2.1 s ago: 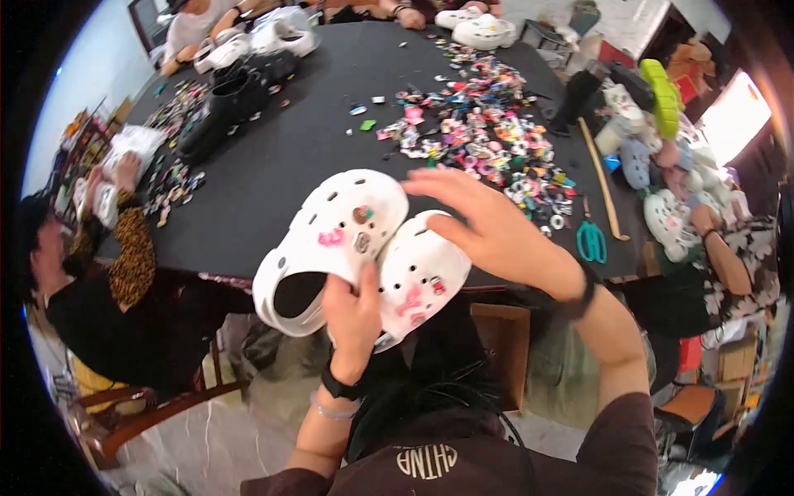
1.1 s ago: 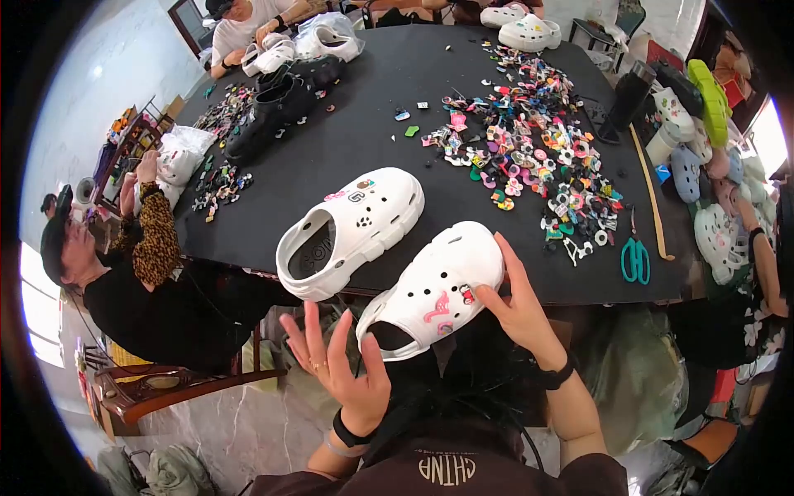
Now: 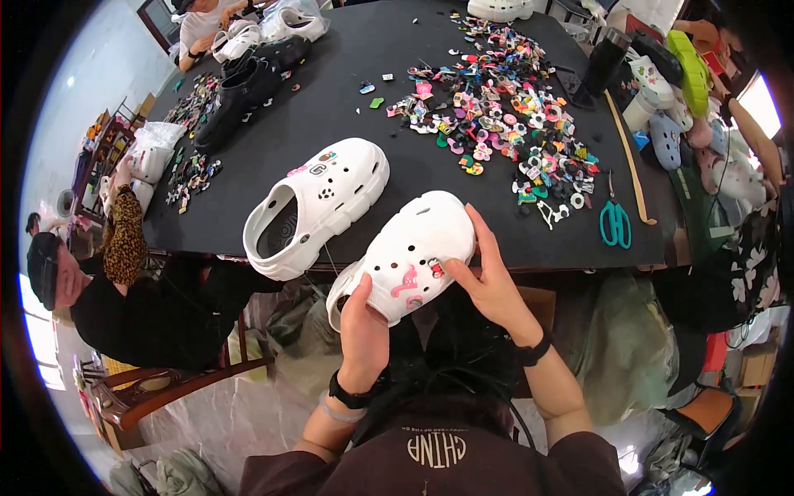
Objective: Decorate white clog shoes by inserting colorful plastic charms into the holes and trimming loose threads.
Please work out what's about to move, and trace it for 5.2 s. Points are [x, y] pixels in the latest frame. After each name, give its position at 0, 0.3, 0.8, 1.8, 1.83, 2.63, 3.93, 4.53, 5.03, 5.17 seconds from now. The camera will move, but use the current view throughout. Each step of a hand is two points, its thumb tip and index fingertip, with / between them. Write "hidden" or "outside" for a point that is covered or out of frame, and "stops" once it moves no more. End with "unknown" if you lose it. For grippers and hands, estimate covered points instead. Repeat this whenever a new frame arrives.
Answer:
white clog with pink flamingo charm: [403, 258] [392, 290] [399, 287] [404, 271] [404, 271] [403, 269] [420, 273] [420, 273] [429, 265] [428, 264]
green and orange charm: hidden hidden hidden hidden hidden [499, 176] [442, 273] [442, 266] hidden hidden
left hand: [364, 277]/[382, 259] [391, 308]/[391, 294] [422, 316]/[414, 300] [443, 313]/[433, 297] [443, 312]/[434, 297] [445, 308]/[434, 295] [419, 282]/[431, 274] [426, 277]/[436, 268] [433, 276]/[436, 270] [436, 279]/[437, 272]
right hand: [446, 264]/[467, 211] [457, 332]/[488, 278] [519, 257]/[513, 242] [468, 161]/[470, 151] [467, 164]/[471, 153] [508, 178]/[493, 164] [446, 283]/[448, 265] [447, 277]/[446, 258] [535, 183]/[529, 173] [533, 157]/[529, 151]

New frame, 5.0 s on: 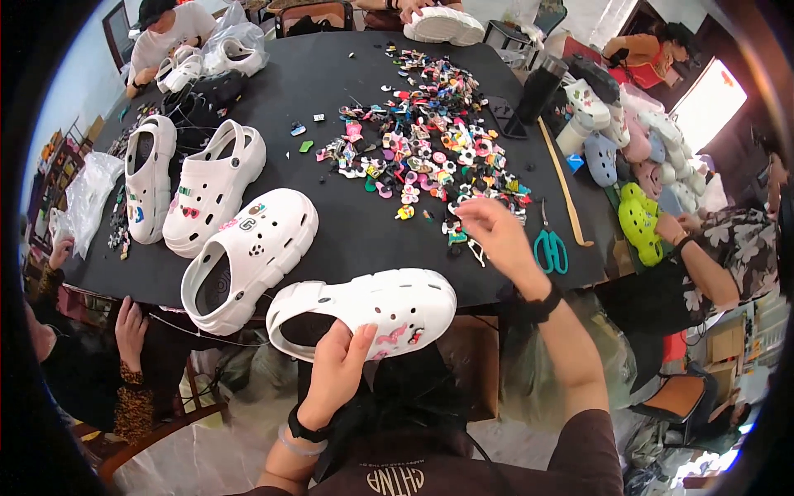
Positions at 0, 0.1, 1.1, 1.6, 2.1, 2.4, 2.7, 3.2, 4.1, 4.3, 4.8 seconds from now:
white clog with pink flamingo charm: [363, 314] [362, 313] [354, 318] [354, 321] [356, 322] [357, 321] [357, 322] [357, 323] [368, 297] [369, 300] [364, 304]
orange, red and black charm: hidden hidden [379, 306] [379, 323] [381, 333] [382, 339] [382, 343] [380, 346] [367, 271] [369, 278] [378, 290]
left hand: [368, 325]/[371, 317] [371, 328]/[372, 320] [358, 317]/[373, 314] [364, 329]/[379, 318] [391, 337]/[390, 326] [394, 337]/[388, 330] [394, 339]/[385, 330] [387, 343]/[386, 331] [346, 290]/[361, 296] [348, 305]/[363, 302] [366, 319]/[377, 314]
right hand: [465, 222]/[459, 212] [463, 195]/[459, 189] [380, 299]/[379, 296] [385, 315]/[384, 312] [399, 340]/[395, 332] [417, 339]/[398, 319] [424, 328]/[413, 302] [411, 332]/[399, 313] [439, 337]/[441, 313] [430, 341]/[434, 316] [417, 323]/[428, 302]

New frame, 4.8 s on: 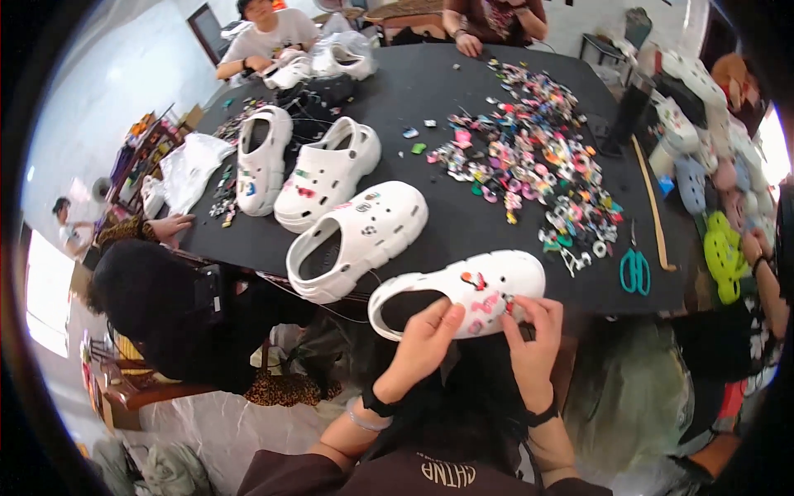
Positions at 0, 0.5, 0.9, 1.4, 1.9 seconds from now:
white clog with letter G and soccer ball charms: [359, 239] [359, 239] [359, 239] [372, 238] [401, 248]
white clog with pink flamingo charm: [459, 294] [458, 295] [459, 284] [454, 269] [466, 277]
orange, red and black charm: [474, 280] [476, 278] [476, 250] [465, 225] [471, 232]
left hand: [459, 306]/[468, 306] [466, 307]/[469, 311] [411, 303]/[406, 276] [370, 255]/[360, 241] [326, 254]/[314, 233]
right hand: [503, 319]/[517, 301] [508, 316]/[514, 297] [483, 342]/[529, 288] [483, 316]/[508, 256] [476, 320]/[471, 308]

